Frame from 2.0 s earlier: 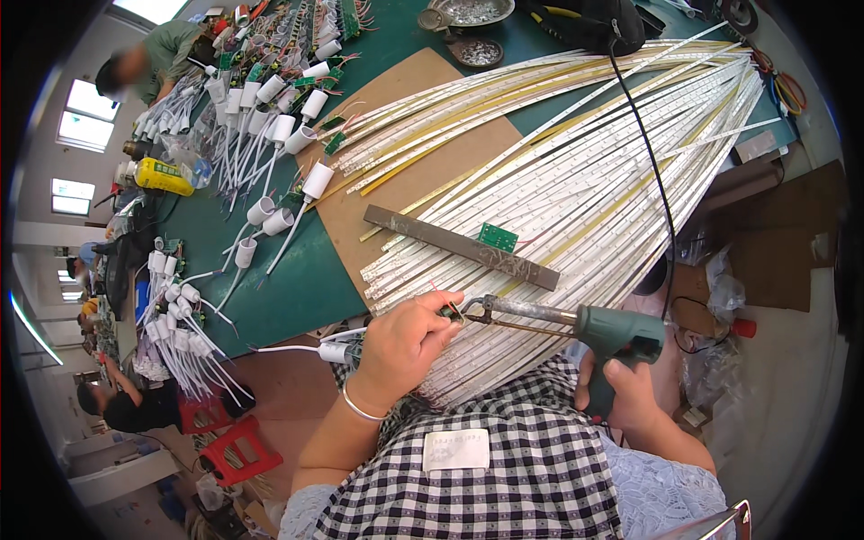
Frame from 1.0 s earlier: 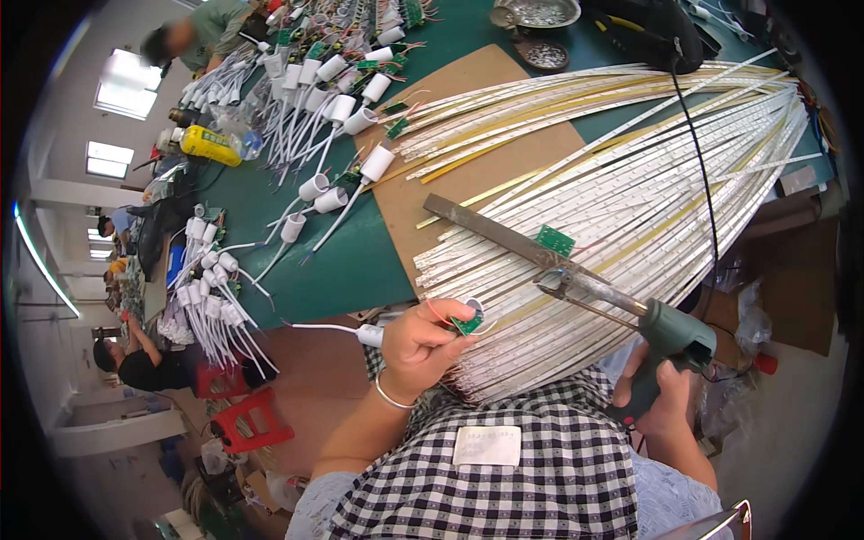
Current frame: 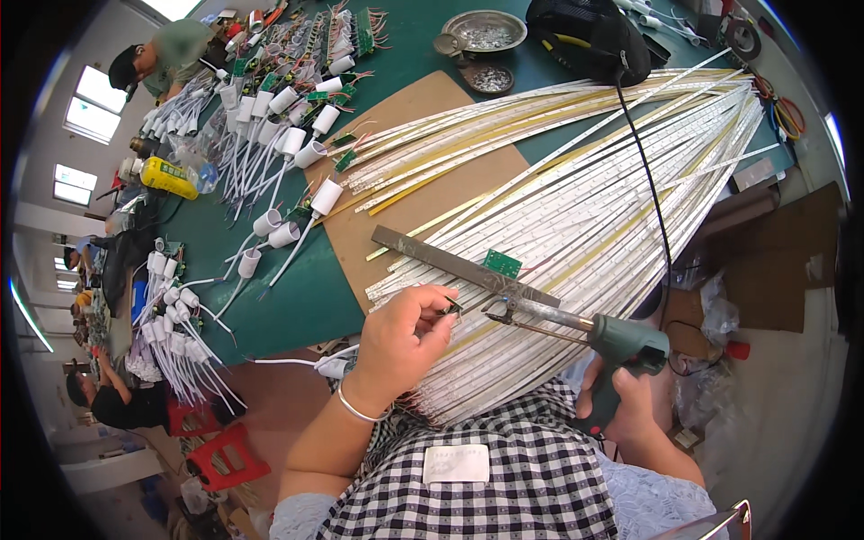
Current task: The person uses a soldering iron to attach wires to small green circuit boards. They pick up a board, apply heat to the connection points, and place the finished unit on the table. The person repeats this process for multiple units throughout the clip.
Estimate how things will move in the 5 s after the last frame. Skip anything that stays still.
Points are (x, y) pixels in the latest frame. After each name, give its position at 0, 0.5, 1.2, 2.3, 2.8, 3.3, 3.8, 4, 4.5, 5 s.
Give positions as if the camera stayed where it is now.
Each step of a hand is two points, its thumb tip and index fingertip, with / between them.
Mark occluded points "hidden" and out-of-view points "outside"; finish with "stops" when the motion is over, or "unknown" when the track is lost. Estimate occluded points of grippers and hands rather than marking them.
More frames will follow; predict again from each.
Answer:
green soldering gun: (624, 342) (612, 335) (606, 336) (607, 330) (647, 311) (554, 283) (483, 314) (492, 308) (506, 286) (519, 283)
white lamp socket with wired circuit board: (450, 308) (446, 321) (446, 327) (448, 329) (449, 328) (424, 349) (410, 368) (429, 358) (439, 355) (435, 346)
left hand: (451, 319)/(439, 307) (444, 331)/(435, 325) (444, 338)/(438, 336) (446, 336)/(439, 337) (444, 335)/(435, 334) (409, 353)/(391, 347) (389, 372)/(370, 360) (415, 360)/(393, 350) (420, 348)/(402, 349) (431, 379)/(451, 377)
right hand: (621, 374)/(597, 346) (612, 364)/(585, 341) (605, 366)/(580, 346) (610, 358)/(584, 349) (648, 340)/(610, 314) (495, 352)/(502, 300) (430, 382)/(431, 335) (437, 368)/(441, 330) (450, 358)/(455, 329) (453, 356)/(464, 323)

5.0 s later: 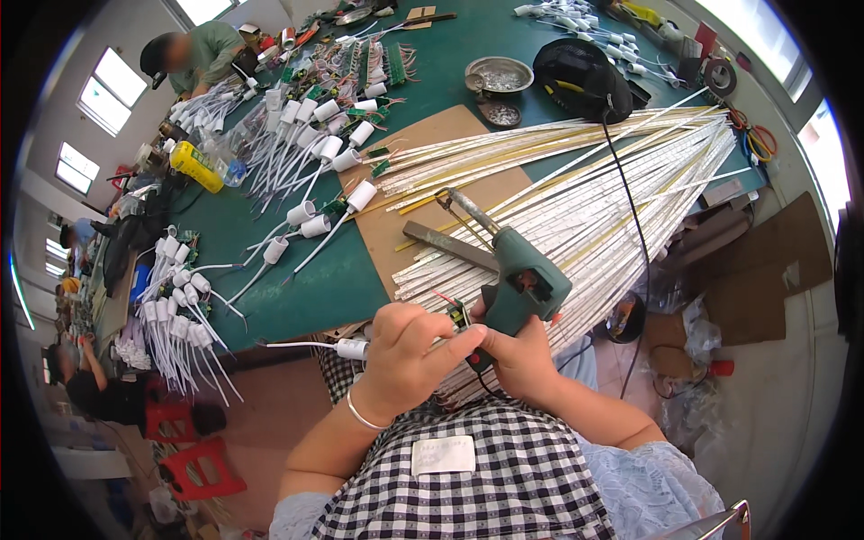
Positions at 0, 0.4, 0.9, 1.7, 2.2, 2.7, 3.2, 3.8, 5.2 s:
green soldering gun: (527, 267) (522, 274) (529, 279) (598, 311) (579, 339) (565, 362) (553, 373) (538, 369) (555, 351)
white lamp socket with wired circuit board: (458, 317) (452, 322) (457, 326) (375, 334) (334, 337) (329, 339) (333, 340) hidden (333, 341)
left hand: (453, 346)/(475, 337) (456, 353)/(468, 346) (439, 322)/(443, 304) (367, 307)/(367, 301) (400, 331)/(397, 326) stops
right hand: (472, 328)/(479, 305) (468, 336)/(475, 316) (466, 337)/(475, 320) (541, 357)/(546, 335) (543, 379)/(538, 359) (539, 392)/(531, 353) (538, 386)/(530, 363) (522, 387)/(516, 353) (530, 379)/(528, 344)

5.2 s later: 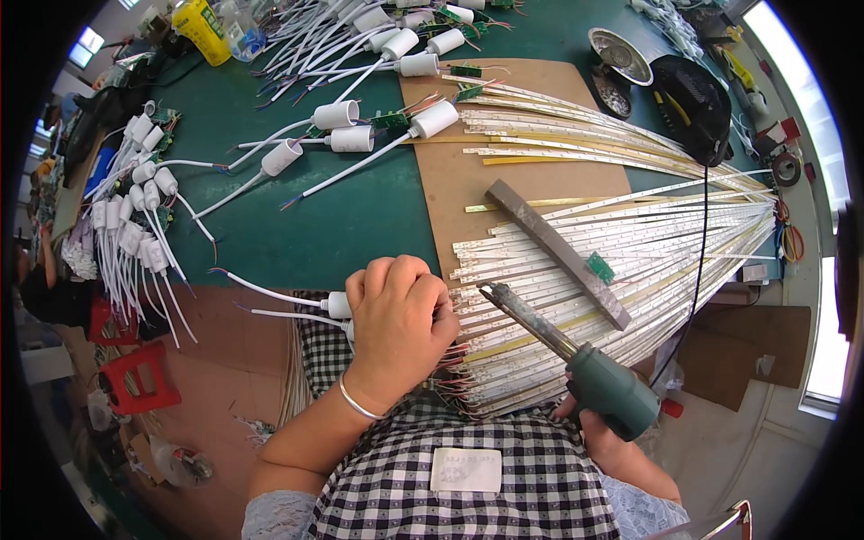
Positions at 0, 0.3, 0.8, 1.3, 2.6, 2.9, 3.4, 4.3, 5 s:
green soldering gun: (607, 387) (641, 334) (552, 265) (549, 272) (600, 398) (588, 401) (585, 397) (624, 318) (565, 261)
right hand: (579, 413)/(574, 366) (600, 380)/(594, 304) (522, 324)/(517, 260) (513, 333)/(509, 268) (571, 413)/(576, 372) (567, 408)/(568, 379) (558, 416)/(567, 374) (608, 359)/(579, 307) (547, 303)/(530, 251)

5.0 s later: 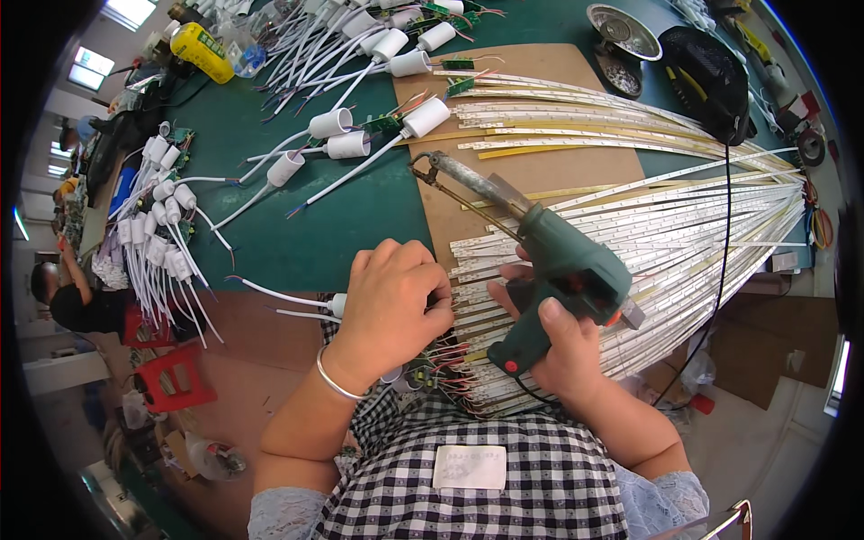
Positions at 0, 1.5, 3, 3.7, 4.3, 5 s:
green soldering gun: (567, 256) (628, 395) (789, 232) (713, 260) (553, 253) (549, 256)
right hand: (544, 303)/(533, 246) (585, 418)/(590, 371) (768, 242)/(756, 208) (695, 294)/(678, 239) (528, 307)/(519, 253) (521, 311)/(515, 256)

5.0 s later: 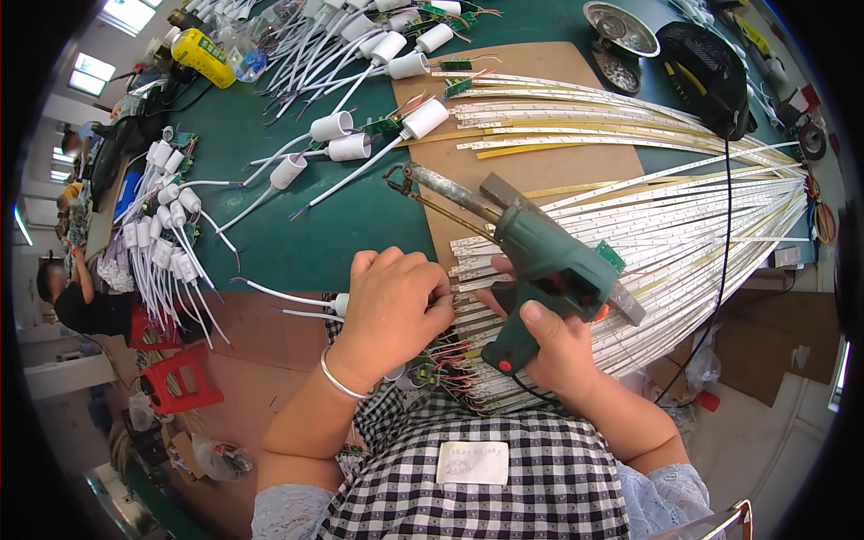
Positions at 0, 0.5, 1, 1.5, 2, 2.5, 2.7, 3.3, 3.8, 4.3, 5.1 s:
green soldering gun: (548, 254) (557, 263) (553, 252) (552, 255) (551, 255) (551, 256) (562, 258) (605, 403) (595, 400) (602, 405) (695, 367)
left hand: (437, 302)/(436, 300) (438, 303)/(436, 299) (443, 323)/(444, 309) (438, 301)/(437, 294) (438, 303)/(437, 298) (443, 303)/(442, 299) (445, 302)/(444, 297) (449, 301)/(447, 300) (450, 302)/(448, 297) (448, 303)/(447, 298) (440, 298)/(439, 294)

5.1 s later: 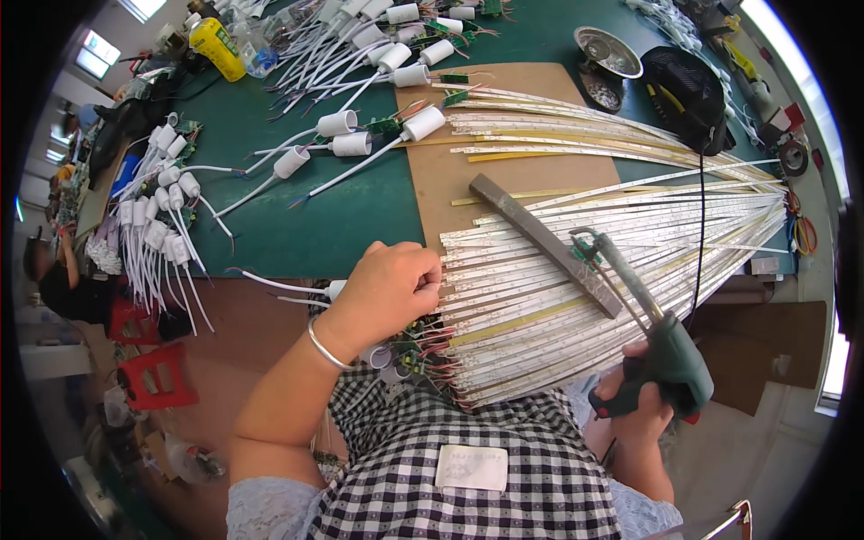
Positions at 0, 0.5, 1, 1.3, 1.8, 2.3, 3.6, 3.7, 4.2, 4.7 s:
green soldering gun: (674, 358) (711, 342) (719, 341) (721, 342) (720, 346) (714, 331) (700, 325) (694, 327) (624, 334) (621, 341)
small green circuit board: (583, 248) (583, 248) (589, 257) (585, 185) (570, 92) (574, 79) stops
white lamp socket with wired circuit board: (336, 123) (336, 123) (336, 123) (336, 123) (336, 123) hidden (346, 138) (291, 171) (359, 249) (369, 251)
left hand: (428, 291)/(427, 287) (421, 291)/(418, 284) (576, 261)/(585, 237) (574, 271)/(580, 256) (553, 81)/(552, 69) (400, 80)/(399, 77) (371, 117)/(374, 111) (394, 198)/(391, 192) (431, 306)/(430, 303) (448, 298)/(449, 296)
right hand: (651, 386)/(637, 343) (697, 362)/(678, 323) (703, 359)/(699, 323) (706, 359)/(702, 325) (703, 359)/(702, 327) (701, 348)/(693, 313) (684, 343)/(674, 309) (674, 350)/(660, 314) (605, 366)/(575, 333) (599, 369)/(578, 338)

